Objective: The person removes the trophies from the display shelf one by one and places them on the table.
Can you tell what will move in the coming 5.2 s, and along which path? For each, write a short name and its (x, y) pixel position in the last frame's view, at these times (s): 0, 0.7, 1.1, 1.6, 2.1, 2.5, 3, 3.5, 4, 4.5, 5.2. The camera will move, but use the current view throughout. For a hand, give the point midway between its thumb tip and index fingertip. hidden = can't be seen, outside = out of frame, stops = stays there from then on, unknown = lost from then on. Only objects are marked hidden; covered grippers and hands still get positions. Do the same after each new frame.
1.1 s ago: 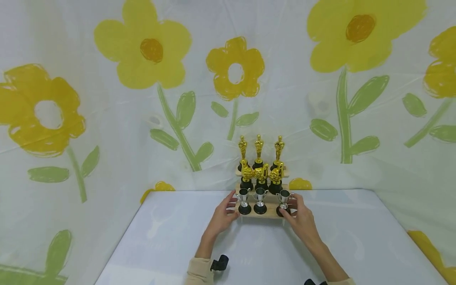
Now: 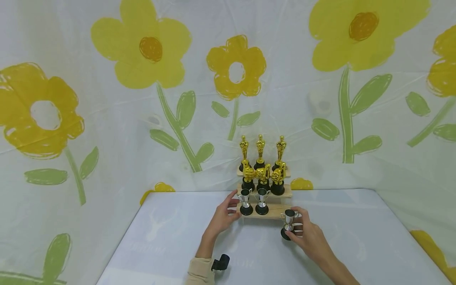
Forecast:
small silver cup trophy: (289, 224) (287, 227) (288, 228) (285, 228) (284, 228) (283, 228) (274, 221) stops
right hand: (288, 222) (287, 224) (286, 225) (286, 228) (285, 229) (284, 227) (282, 215) (270, 200) (263, 200) (262, 199) (260, 203)

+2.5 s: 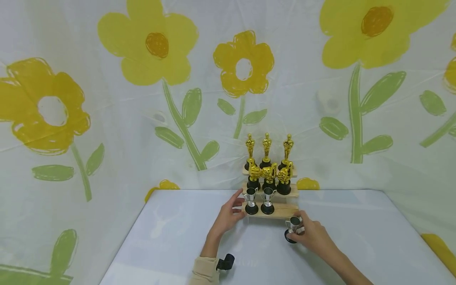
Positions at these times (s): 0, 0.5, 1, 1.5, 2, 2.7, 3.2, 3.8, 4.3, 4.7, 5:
small silver cup trophy: (268, 201) (268, 201) (268, 201) (268, 201) (267, 202) (268, 202) (269, 203) (269, 204) (269, 208) (268, 216) (267, 221)
right hand: (290, 228) (289, 215) (276, 200) (269, 199) (268, 199) (266, 203) (269, 202) (268, 204) (268, 209) (267, 217) (266, 222)

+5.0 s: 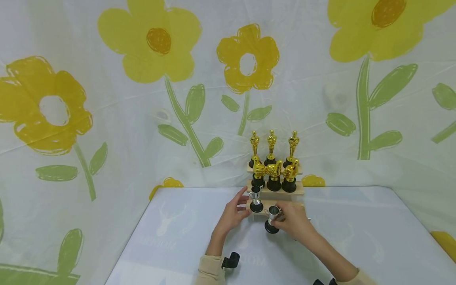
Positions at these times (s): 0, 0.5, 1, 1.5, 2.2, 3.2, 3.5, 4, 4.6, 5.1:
right hand: (271, 221) (273, 223) (275, 223) (276, 224) (276, 223) (276, 216) (275, 211) (263, 197) (254, 196) (254, 197)

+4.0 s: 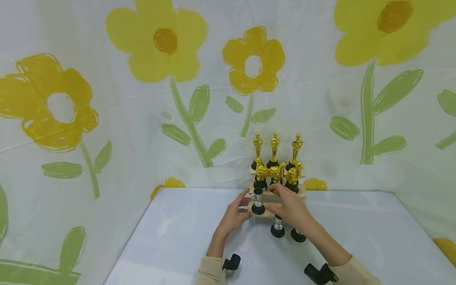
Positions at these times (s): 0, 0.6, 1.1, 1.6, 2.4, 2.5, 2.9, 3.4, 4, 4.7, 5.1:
small silver cup trophy: (258, 201) (258, 201) (257, 201) (256, 201) (258, 199) (259, 199) (260, 207) (258, 222) stops
right hand: (266, 199) (256, 197) (256, 199) (255, 198) (257, 196) (258, 197) (260, 204) (258, 219) stops

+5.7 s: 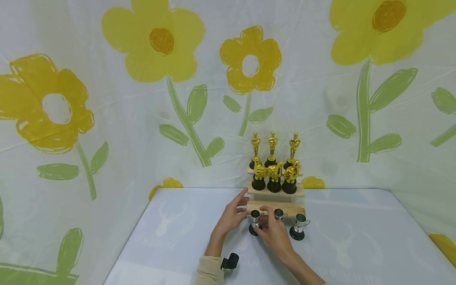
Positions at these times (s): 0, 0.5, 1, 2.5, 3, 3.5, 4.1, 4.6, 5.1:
gold thumbs-up trophy: (290, 177) (290, 177) (290, 177) (290, 177) (291, 177) (292, 178) (294, 178) (294, 178) (289, 188)
right hand: (256, 220) (259, 221) (267, 218) (293, 176) (294, 176) (295, 176) (296, 176) (298, 177) (291, 188)

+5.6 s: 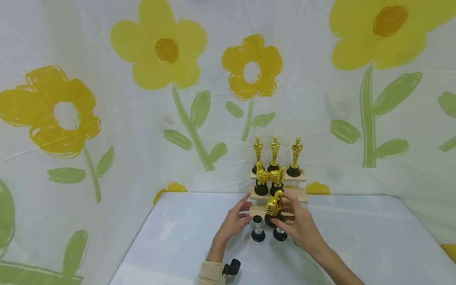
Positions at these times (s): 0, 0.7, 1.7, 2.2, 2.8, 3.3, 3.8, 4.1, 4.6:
gold thumbs-up trophy: (274, 209) (260, 230) (257, 239) stops
right hand: (275, 209) (261, 230) (257, 238) (255, 239) (257, 235) (257, 235) (257, 235) (259, 237) (273, 220)

